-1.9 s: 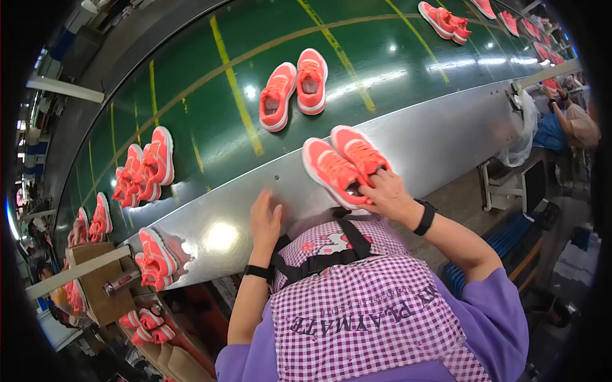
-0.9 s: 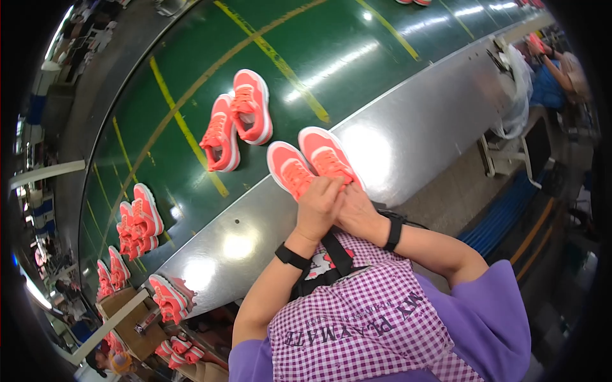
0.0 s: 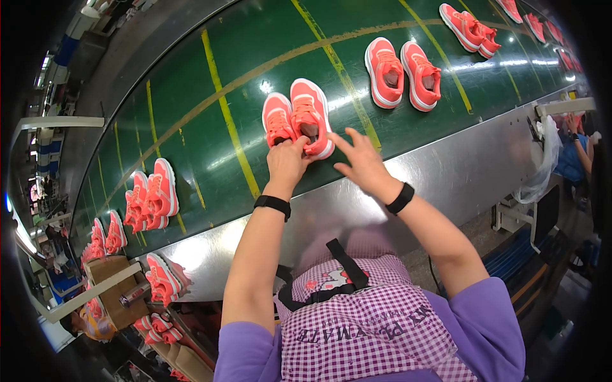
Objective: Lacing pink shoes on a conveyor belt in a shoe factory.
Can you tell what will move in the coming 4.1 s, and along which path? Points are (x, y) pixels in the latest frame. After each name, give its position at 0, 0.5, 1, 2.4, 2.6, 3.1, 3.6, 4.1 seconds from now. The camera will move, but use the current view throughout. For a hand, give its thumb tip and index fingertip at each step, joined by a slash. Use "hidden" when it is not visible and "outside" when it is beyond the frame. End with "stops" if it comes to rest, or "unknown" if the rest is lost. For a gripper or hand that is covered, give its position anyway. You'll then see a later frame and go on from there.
pink sneaker (left foot): (278, 122) (296, 211) (291, 213) (283, 216) (283, 213) (281, 215) (282, 216) (277, 221)
pink sneaker (right foot): (311, 117) (334, 206) (329, 205) stops
left hand: (310, 157)/(307, 140) (323, 252)/(323, 237) (340, 232)/(341, 216) (297, 246)/(300, 240) (300, 248)/(304, 241) (291, 236)/(291, 228) (294, 230)/(287, 231) (270, 220)/(270, 219)
right hand: (340, 165)/(333, 138) (351, 247)/(351, 231) (336, 259)/(338, 242) (305, 248)/(305, 242) (305, 250)/(304, 242) (302, 249)/(297, 236) (299, 252)/(293, 239) (291, 252)/(283, 240)

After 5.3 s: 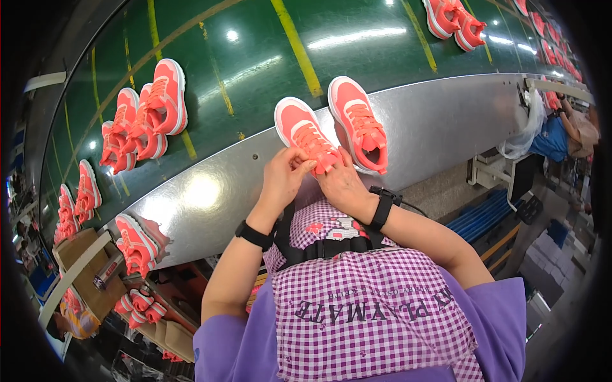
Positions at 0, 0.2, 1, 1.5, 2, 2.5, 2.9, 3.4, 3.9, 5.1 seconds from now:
pink sneaker (left foot): (307, 136) (305, 138) (300, 140) (300, 143) (297, 143) (292, 146) (290, 148) (282, 154) (276, 159) (341, 157)
left hand: (311, 160)/(304, 159) (310, 162)/(304, 165) (310, 154)/(310, 143) (301, 154)/(298, 149) (295, 161)/(292, 162) (287, 147)/(286, 143) (303, 151)/(298, 144) (292, 155)/(288, 158) (277, 155)/(274, 141) (307, 169)/(277, 148)
right hand: (322, 179)/(314, 163) (323, 180)/(316, 168) (317, 180)/(310, 167) (317, 182)/(307, 166) (315, 183)/(303, 165) (313, 185)/(301, 168) (310, 186)/(299, 170) (302, 191)/(295, 179) (300, 189)/(290, 175) (350, 177)/(357, 161)

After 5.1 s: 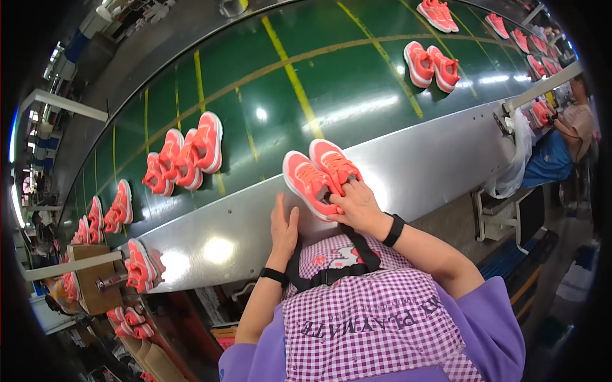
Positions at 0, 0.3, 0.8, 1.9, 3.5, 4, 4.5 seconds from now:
pink sneaker (left foot): (310, 183) (339, 97) (323, 62) stops
pink sneaker (right foot): (336, 167) (364, 87) (346, 49) stops
pink sneaker (left foot): (188, 162) (188, 162) (188, 162) (254, 190) (261, 198) (259, 190) (257, 198)
pink sneaker (right foot): (208, 143) (208, 143) (208, 143) (293, 172) (288, 181) (286, 181) (283, 180)
left hand: (300, 212)/(278, 194) (308, 217)/(278, 201) (299, 215)/(279, 196) (280, 220)/(282, 200) (285, 228)/(279, 219) (273, 210)/(273, 205) (258, 226)/(248, 213)
right hand: (332, 216)/(335, 201) (358, 132)/(361, 119) (343, 138)/(338, 119) (295, 221)/(293, 205) (301, 217)/(298, 200) (282, 222)/(281, 216) (287, 238)/(279, 220)

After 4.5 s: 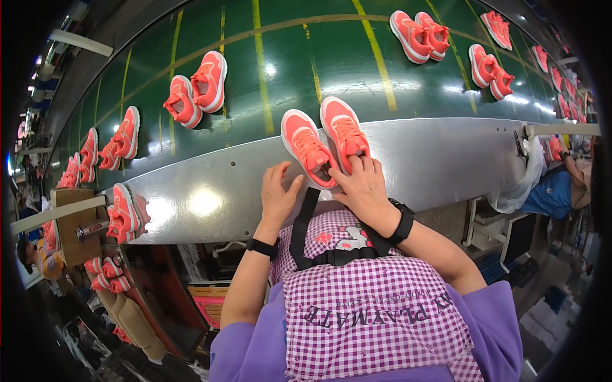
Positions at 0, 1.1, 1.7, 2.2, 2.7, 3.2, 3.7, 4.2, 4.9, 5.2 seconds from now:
pink sneaker (left foot): (309, 147) (318, 90) (403, 40) stops
pink sneaker (right foot): (345, 133) (351, 82) (431, 46) stops
pink sneaker (left foot): (183, 101) (183, 101) (193, 98) (281, 159) stops
pink sneaker (right foot): (209, 81) (209, 81) (220, 80) (320, 137) (337, 157) (338, 158) (341, 158) (345, 156) stops
left hand: (303, 178)/(293, 162) (278, 173)/(266, 150) (227, 111)/(216, 100) (316, 192)/(312, 174) (342, 180)/(348, 170) (333, 159)/(335, 148) (346, 163)/(341, 161) (339, 152)/(337, 158) (337, 169)/(331, 162) (338, 169)/(331, 170)
right hand: (335, 196)/(331, 175) (337, 136)/(345, 120) (333, 136)/(331, 119) (324, 162)/(332, 129) (348, 178)/(350, 151) (349, 172)/(352, 157) (348, 174)/(352, 153) (352, 166)/(353, 158) (351, 172)/(356, 154) (355, 172)/(357, 155)

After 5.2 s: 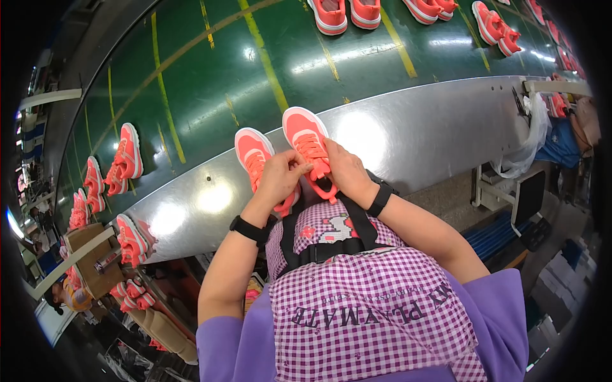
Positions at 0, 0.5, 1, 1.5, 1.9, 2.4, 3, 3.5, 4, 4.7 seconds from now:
pink sneaker (left foot): (256, 162) (256, 162) (256, 162) (256, 162) (265, 165) (269, 153) (276, 148) (275, 148) (275, 155) (279, 155)
left hand: (308, 165)/(301, 167) (272, 138)/(268, 131) (308, 177)/(308, 165) (298, 174)/(299, 158) (266, 188)/(250, 171) (273, 185)/(252, 171) (277, 184)/(272, 175) (271, 167)/(269, 159) (276, 168)/(269, 170) (246, 163)/(243, 155)

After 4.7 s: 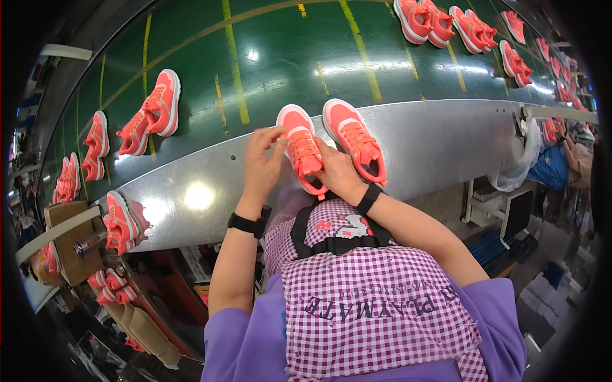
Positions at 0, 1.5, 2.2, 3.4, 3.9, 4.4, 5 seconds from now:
pink sneaker (left foot): (302, 148) (302, 150) (300, 152) (314, 142) (309, 138) (333, 37) (303, 146)
pink sneaker (right foot): (355, 141) (355, 141) (355, 141) (352, 137) (347, 134) (369, 33) (350, 128)
left hand: (290, 142)/(287, 134) (287, 150)/(287, 144) (296, 158)/(291, 161) (324, 171)/(305, 144) (321, 165)/(319, 141) (298, 175)/(287, 159) (306, 174)/(276, 146)
right hand: (312, 169)/(316, 137) (309, 168)/(315, 139) (313, 172)/(317, 141) (345, 194)/(340, 166) (338, 187)/(341, 172) (347, 78)/(354, 65) (341, 191)/(338, 164)

